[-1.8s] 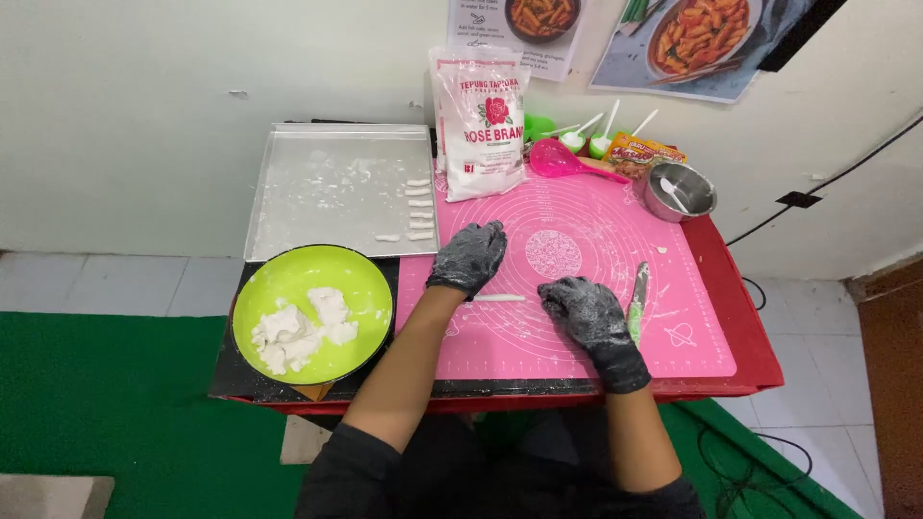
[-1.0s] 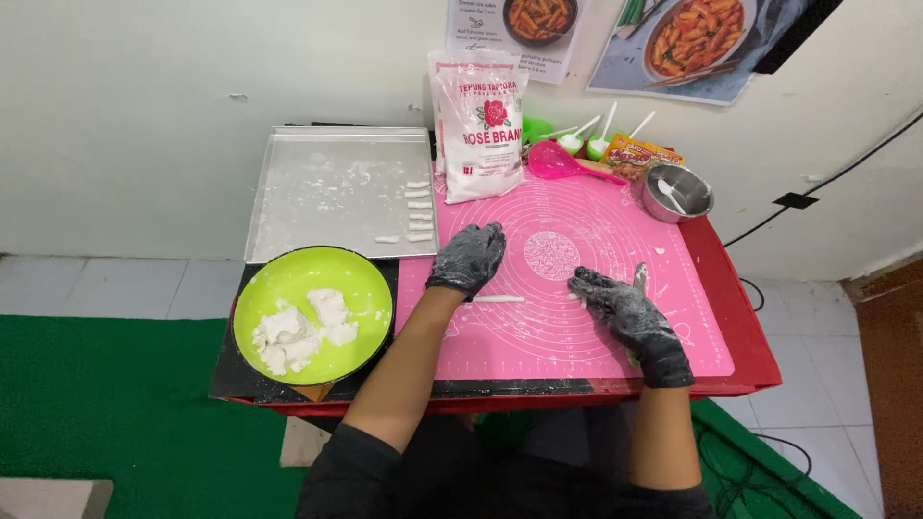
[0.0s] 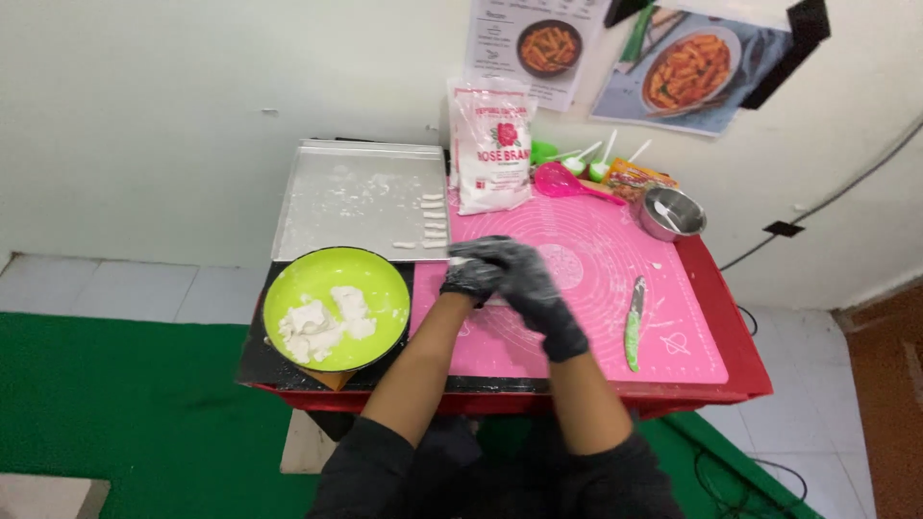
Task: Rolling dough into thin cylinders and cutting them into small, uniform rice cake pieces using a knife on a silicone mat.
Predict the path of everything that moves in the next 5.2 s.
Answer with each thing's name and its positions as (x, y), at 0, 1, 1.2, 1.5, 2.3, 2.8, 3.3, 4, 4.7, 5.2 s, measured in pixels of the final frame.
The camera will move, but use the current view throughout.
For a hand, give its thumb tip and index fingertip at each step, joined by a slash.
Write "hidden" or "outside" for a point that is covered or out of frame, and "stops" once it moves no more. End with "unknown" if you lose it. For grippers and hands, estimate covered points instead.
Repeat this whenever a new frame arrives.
left hand: (507, 246)/(499, 238) (446, 203)/(457, 196) (446, 208)/(454, 198) (457, 209)/(444, 193) (443, 209)/(429, 192) (419, 204)/(439, 192) (425, 205)/(442, 192) (426, 204)/(442, 191) (458, 213)/(442, 177) (465, 212)/(450, 195)
right hand: (472, 271)/(467, 247) (499, 262)/(504, 233) (471, 287)/(478, 256) (474, 265)/(470, 237) (466, 324)/(465, 284) (474, 212)/(478, 178) (502, 205)/(520, 178) (463, 293)/(461, 244) (461, 236)/(462, 199) (550, 236)/(574, 194)

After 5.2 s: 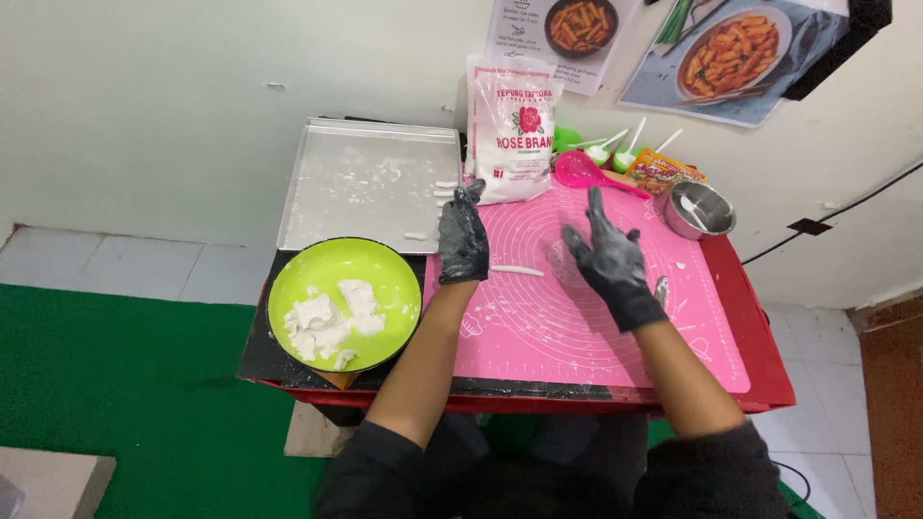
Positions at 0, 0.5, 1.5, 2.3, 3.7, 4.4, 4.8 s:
green-handled knife: (660, 293) (658, 304) (536, 308) (522, 311) stops
left hand: (475, 201)/(460, 182) (495, 215)/(481, 197) (485, 210)/(509, 208) (500, 236)/(507, 211) (504, 240)/(515, 223) stops
right hand: (565, 231)/(593, 186) (626, 307)/(667, 288) (523, 312)/(535, 294) (508, 324)/(519, 307) stops

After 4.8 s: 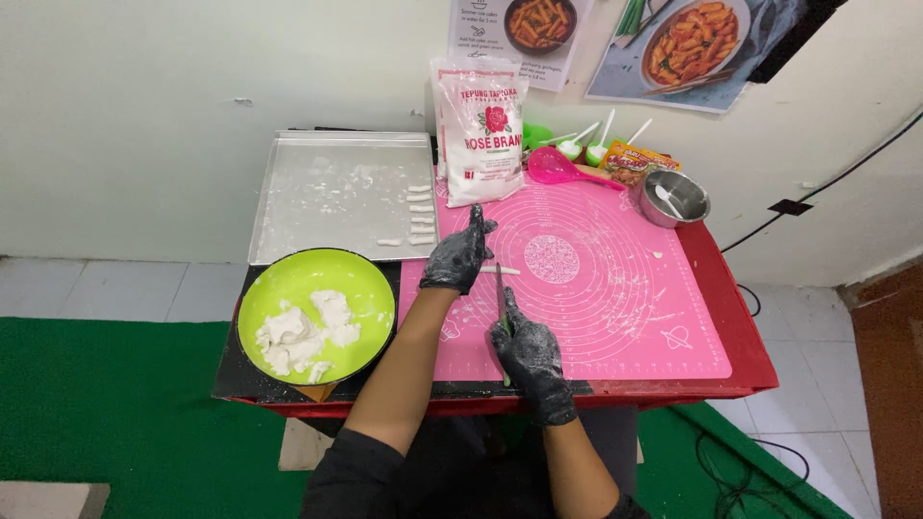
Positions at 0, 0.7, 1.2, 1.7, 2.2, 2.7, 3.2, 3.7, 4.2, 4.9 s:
green-handled knife: (502, 313) (501, 314) (500, 314) (501, 313) (482, 315) (482, 316) (480, 315) (478, 316) (511, 316) (519, 315)
left hand: (483, 245)/(496, 227) (483, 241)/(494, 224) (480, 241)/(493, 226) (483, 240)/(487, 216) (475, 237)/(484, 215) (476, 241)/(485, 214) (475, 230)/(485, 215) (467, 225)/(481, 217) (469, 203)/(484, 219) (512, 250)/(500, 266)
right hand: (492, 328)/(501, 310) (492, 329)/(499, 300) (490, 330)/(499, 306) (488, 325)/(499, 302) (471, 329)/(481, 306) (469, 328)/(477, 307) (469, 329)/(477, 308) (467, 327)/(474, 304) (503, 319)/(502, 304) (514, 310)/(515, 291)

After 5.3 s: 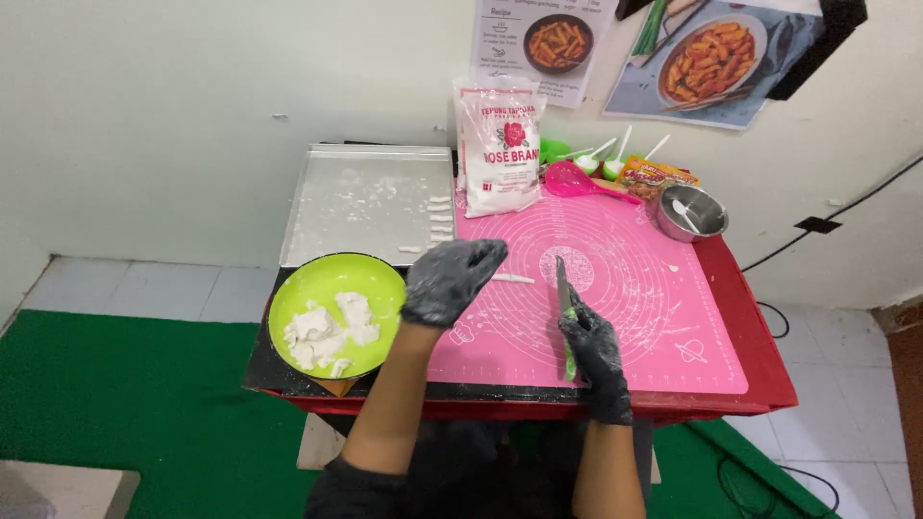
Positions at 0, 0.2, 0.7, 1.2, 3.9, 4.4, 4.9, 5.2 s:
green-handled knife: (567, 313) (587, 311) (608, 313) (610, 301) (582, 254) stops
short white dough piece: (500, 277) (500, 277) (500, 277) (500, 277) (405, 234) stops
left hand: (505, 255)/(501, 250) (415, 273)/(414, 269) (343, 283)/(330, 270) (388, 302)/(353, 277) unknown
right hand: (556, 310)/(566, 293) (572, 312)/(583, 292) (600, 311)/(614, 295) (593, 293)/(604, 268) (411, 235)/(408, 230) (413, 234)/(411, 234) (411, 239)/(407, 238) (408, 239)/(404, 236)

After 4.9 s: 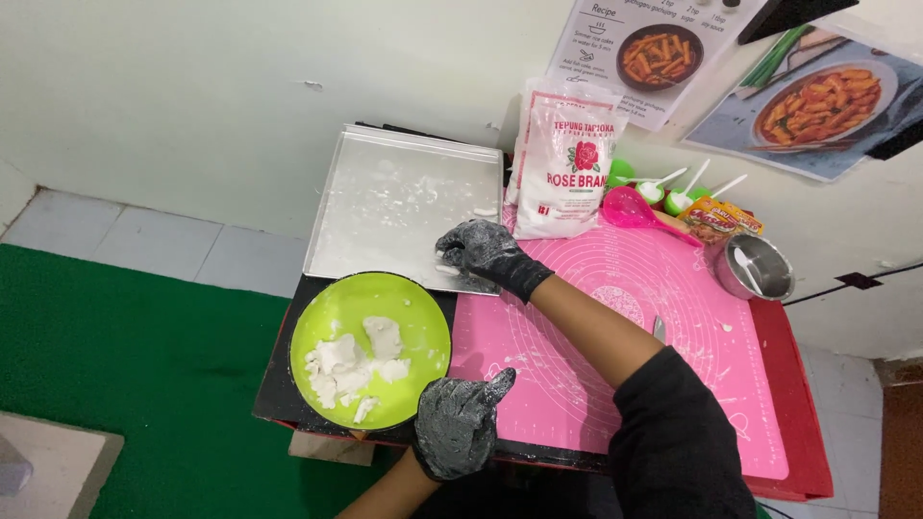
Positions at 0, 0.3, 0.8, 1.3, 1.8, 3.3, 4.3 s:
left hand: outside/(501, 497) (485, 436)/(509, 404) (486, 405)/(512, 374) (497, 442)/(521, 417) (503, 453)/(527, 428) (506, 393)/(529, 369) (506, 393)/(530, 368)
right hand: (447, 254)/(442, 250) (445, 256)/(440, 249) (467, 251)/(439, 244) (579, 239)/(573, 217) (596, 309)/(586, 287) (564, 311)/(558, 298) (564, 313)/(555, 297)

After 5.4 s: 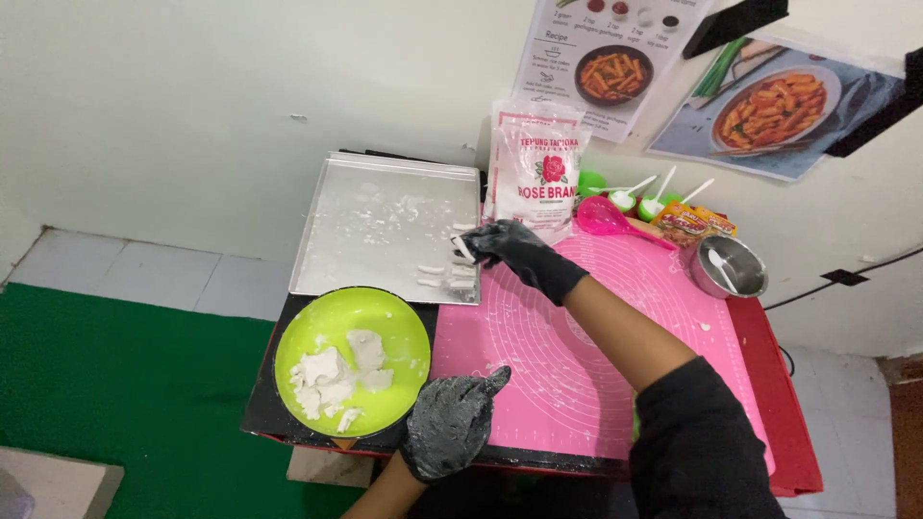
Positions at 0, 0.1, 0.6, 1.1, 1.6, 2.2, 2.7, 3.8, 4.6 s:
rolled white dough strip: (463, 248) (451, 245) (434, 249) (432, 255) (429, 257) (427, 258) (430, 255) (433, 257) (437, 261)
right hand: (470, 241)/(461, 239) (453, 237)/(447, 236) (456, 251)/(433, 244) (442, 253)/(431, 252) (449, 258)/(443, 264) (445, 248)/(424, 248) (451, 257)/(428, 238) (458, 259)/(434, 241) (546, 271)/(522, 204)

